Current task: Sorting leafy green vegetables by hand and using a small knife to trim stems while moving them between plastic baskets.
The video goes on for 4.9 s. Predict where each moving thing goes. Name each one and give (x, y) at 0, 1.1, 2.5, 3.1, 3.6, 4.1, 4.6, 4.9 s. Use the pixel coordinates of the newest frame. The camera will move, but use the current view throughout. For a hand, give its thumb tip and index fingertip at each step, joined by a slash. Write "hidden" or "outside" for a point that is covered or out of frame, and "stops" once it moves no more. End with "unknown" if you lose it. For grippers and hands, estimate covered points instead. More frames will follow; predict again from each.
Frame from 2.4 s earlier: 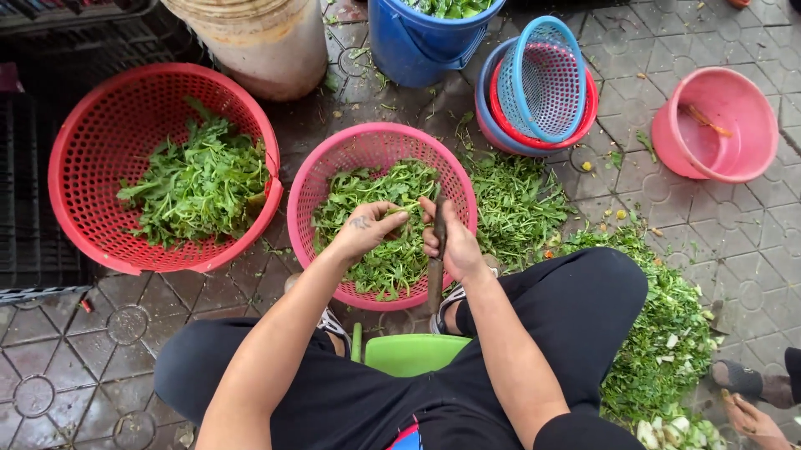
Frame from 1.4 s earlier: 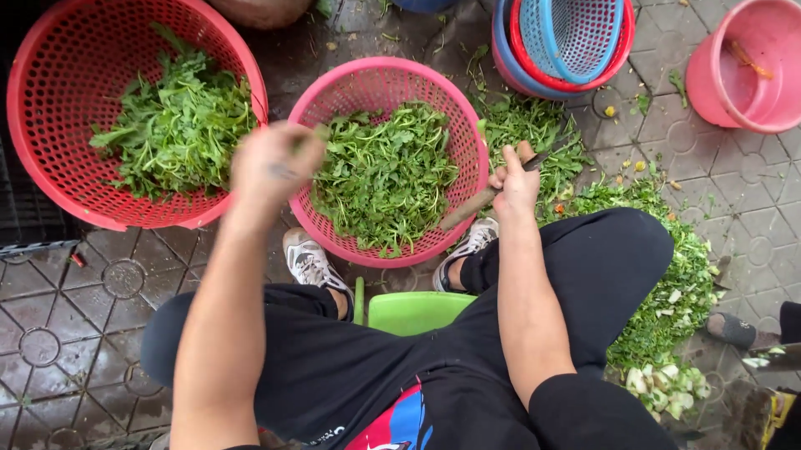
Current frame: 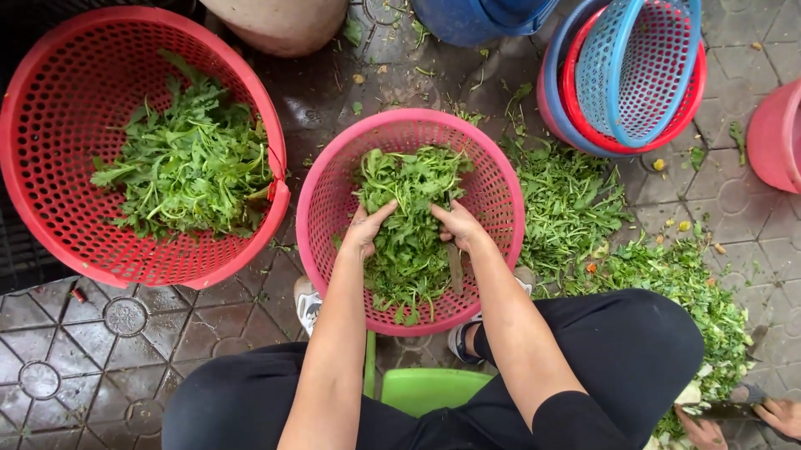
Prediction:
small knife with dark handle: (453, 254) hidden (459, 326) (513, 268) (362, 258) (432, 288) (450, 312) (469, 313)
heap of untrimmed leafy greens: (408, 225) (399, 236) (390, 229) stops
leafy green sprig: hidden hidden (432, 279) (397, 270) hidden hidden hidden hidden
leafy green sprig: hidden hidden hidden hidden hidden (397, 246) (416, 271) (406, 295)
left hand: (390, 209)/(366, 205) (340, 255)/(336, 241) (417, 279)/(419, 272) (388, 290)/(391, 280) (155, 256)/(115, 229) (324, 258)/(318, 248) (427, 264)/(423, 249) (418, 267)/(409, 245)
right hand: (427, 203)/(452, 203) (470, 261)/(476, 233) (472, 263)/(465, 240) (597, 243)/(553, 239) (355, 266)/(360, 255) (393, 259)/(410, 248) (428, 266)/(430, 245) (487, 247)/(460, 234)

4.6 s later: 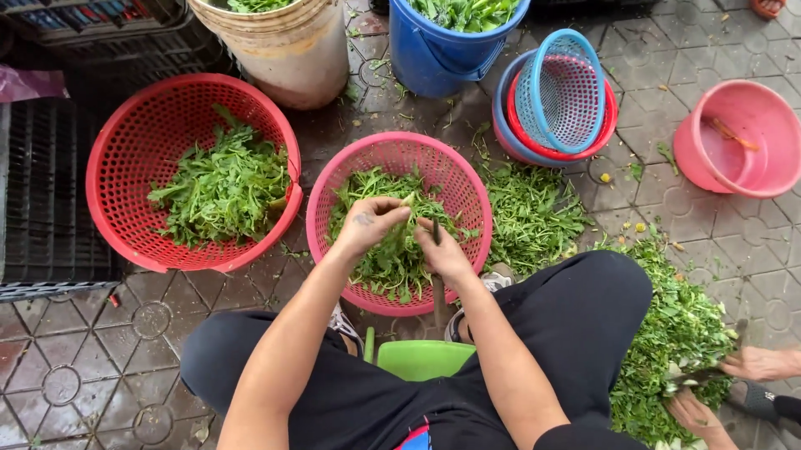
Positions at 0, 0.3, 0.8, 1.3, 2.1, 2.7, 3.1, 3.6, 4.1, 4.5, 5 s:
small knife with dark handle: (437, 273) (453, 273) (451, 280) (479, 252) (421, 240) (462, 259) (448, 273) (466, 253) (406, 214) (406, 216) (436, 259)
leafy green sprig: (405, 231) (395, 232) (415, 247) (423, 235) (327, 193) (420, 230) (422, 240) (243, 194) hidden hidden hidden
leafy green sprig: hidden hidden hidden hidden hidden hidden hidden hidden hidden (361, 210) (406, 245)
left hand: (411, 212)/(408, 206) (402, 205)/(396, 195) (431, 236)/(425, 229) (418, 221)/(414, 214) (334, 176)/(327, 169) (424, 228)/(424, 224) (427, 235)/(423, 240) (245, 174)/(219, 142) (297, 195)/(289, 163) (256, 180)/(242, 152) (420, 224)/(425, 216)
right hand: (415, 230)/(418, 221) (459, 210)/(441, 212) (434, 226)/(428, 213) (515, 207)/(500, 213) (415, 250)/(414, 238) (498, 201)/(444, 208) (442, 223)/(441, 222) (501, 211)/(490, 223) (371, 222)/(373, 220) (375, 211)/(371, 198) (443, 212)/(420, 219)

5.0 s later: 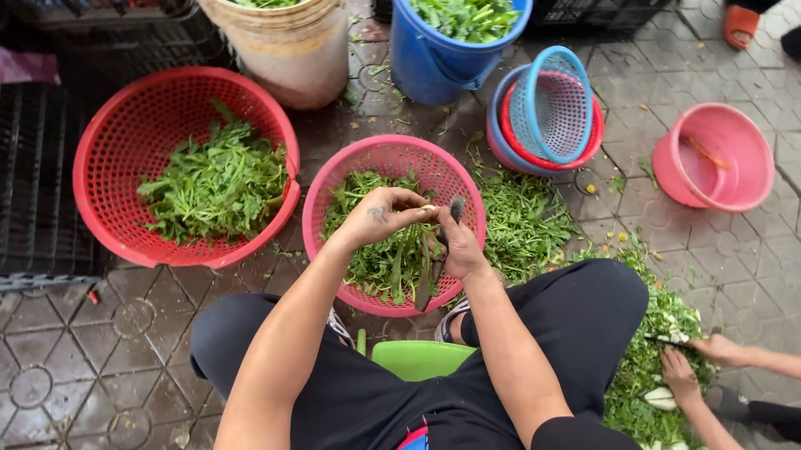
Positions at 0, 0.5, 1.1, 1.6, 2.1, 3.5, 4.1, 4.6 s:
small knife with dark handle: (437, 254) (451, 271) (452, 245) (463, 247) (393, 206) (459, 265) (486, 238) (423, 203)
leafy green sprig: (411, 238) (423, 235) (384, 205) (344, 151) hidden hidden hidden hidden
leafy green sprig: hidden hidden hidden hidden hidden (420, 212) (256, 142) hidden
left hand: (428, 214)/(432, 208) (430, 214)/(430, 218) (371, 164)/(375, 167) (310, 129)/(314, 132) (220, 129)/(191, 101) (423, 209)/(425, 211) (290, 156)/(275, 125) (302, 162)/(290, 137)
right hand: (446, 208)/(422, 214) (437, 214)/(435, 201) (435, 214)/(435, 208) (455, 213)/(456, 207) (387, 205)/(383, 196) (480, 202)/(448, 204) (536, 212)/(515, 229) (406, 206)/(409, 204)

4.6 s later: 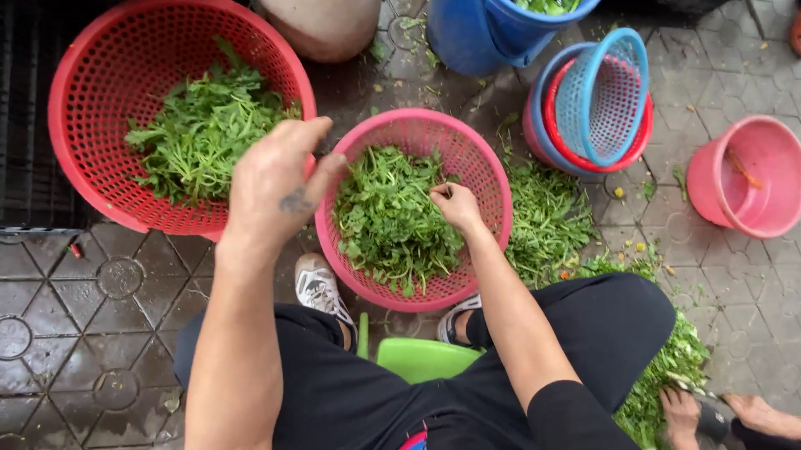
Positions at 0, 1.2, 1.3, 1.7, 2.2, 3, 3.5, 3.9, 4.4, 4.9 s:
small knife with dark handle: (448, 194) (405, 228) (421, 223) (477, 254) (470, 276) (422, 216) (444, 213) (450, 210) (496, 256) (472, 280)
leafy green sprig: hidden (379, 202) (386, 206) (445, 230) (456, 231) hidden hidden hidden hidden hidden
leafy green sprig: hidden hidden hidden hidden hidden hidden hidden (421, 217) (454, 218) (449, 216)
left hand: (341, 158)/(329, 125) (344, 187)/(342, 157) (354, 188)/(355, 165) (444, 216)/(437, 215) (464, 233)/(458, 237) (312, 188)/(287, 155) (362, 226)/(354, 183) (367, 216)/(358, 182) (448, 223)/(450, 210) (446, 215)/(443, 207)
right hand: (429, 195)/(432, 192) (383, 183)/(389, 185) (398, 188)/(402, 186) (470, 203)/(458, 204) (479, 218)/(471, 207) (409, 219)/(413, 213) (424, 214)/(429, 221) (429, 210)/(432, 211) (474, 224)/(469, 222) (483, 217)/(467, 200)

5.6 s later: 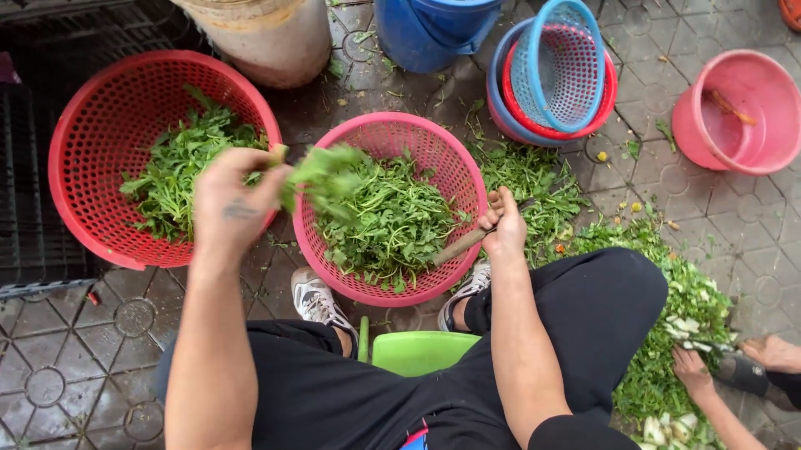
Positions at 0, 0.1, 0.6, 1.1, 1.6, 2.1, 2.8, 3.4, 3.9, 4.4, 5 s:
small knife with dark handle: (468, 240) (463, 238) (420, 203) (427, 232) (449, 266) (481, 227) (368, 206) (429, 233) (439, 260) (457, 243) (452, 205)
leafy green sprig: (319, 177) (250, 148) hidden hidden hidden hidden hidden hidden hidden hidden hidden
leafy green sprig: hidden hidden hidden (398, 208) (407, 219) (306, 196) hidden hidden hidden hidden hidden
leafy green sprig: hidden hidden hidden hidden hidden hidden hidden (395, 214) (393, 188) (425, 208) hidden
left hand: (286, 170)/(279, 160) (229, 160)/(187, 127) (107, 159)/(74, 142) (354, 184)/(352, 187) (411, 201)/(413, 212) (300, 165)/(299, 171) (265, 180)/(250, 156) (377, 211)/(396, 185) (382, 190)/(387, 198) (407, 207)/(406, 216) (278, 183)/(251, 145)
right hand: (504, 186)/(498, 200) (468, 186)/(472, 184) (388, 204)/(386, 205) (403, 205)/(411, 198) (447, 204)/(437, 187) (543, 187)/(517, 206) (359, 215)/(367, 213) (399, 210)/(398, 209) (441, 206)/(429, 201) (497, 175)/(483, 166) (443, 206)/(445, 209)

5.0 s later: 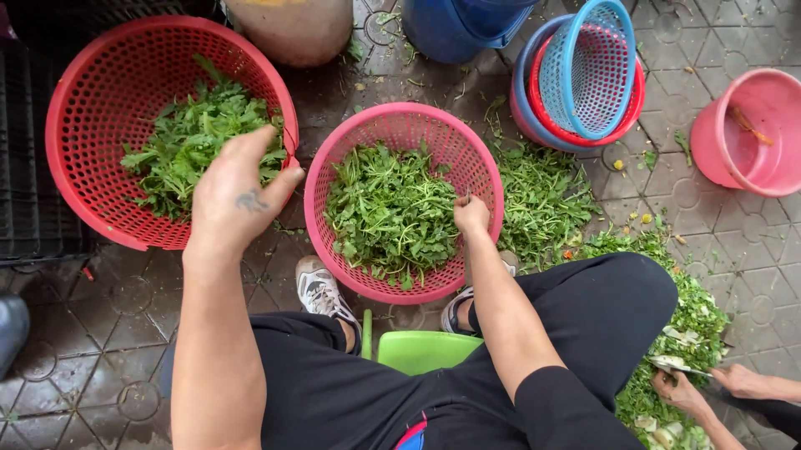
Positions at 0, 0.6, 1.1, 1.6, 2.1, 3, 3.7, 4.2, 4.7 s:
small knife with dark handle: (464, 201) (478, 233) (460, 275) (493, 249) (455, 261) (483, 244) (501, 234) (483, 233) (463, 275)
leafy green sprig: hidden (433, 208) (423, 221) (368, 216) hidden hidden hidden hidden hidden
leafy green sprig: hidden hidden hidden hidden hidden hidden hidden (434, 206) (448, 227)
left hand: (300, 173)/(273, 130) (402, 195)/(406, 179) (418, 220)/(418, 222) (366, 200)/(366, 201) (338, 197)/(332, 169) (425, 220)/(426, 226) (325, 195)/(317, 163) (428, 204)/(433, 196) (450, 225)/(451, 232)
right hand: (455, 201)/(457, 204) (445, 207)/(445, 209) (459, 208)/(441, 197) (525, 178)/(505, 187) (407, 230)/(415, 225) (532, 179)/(498, 176) (462, 228)/(464, 230) (448, 213)/(447, 205) (469, 203)/(459, 193)

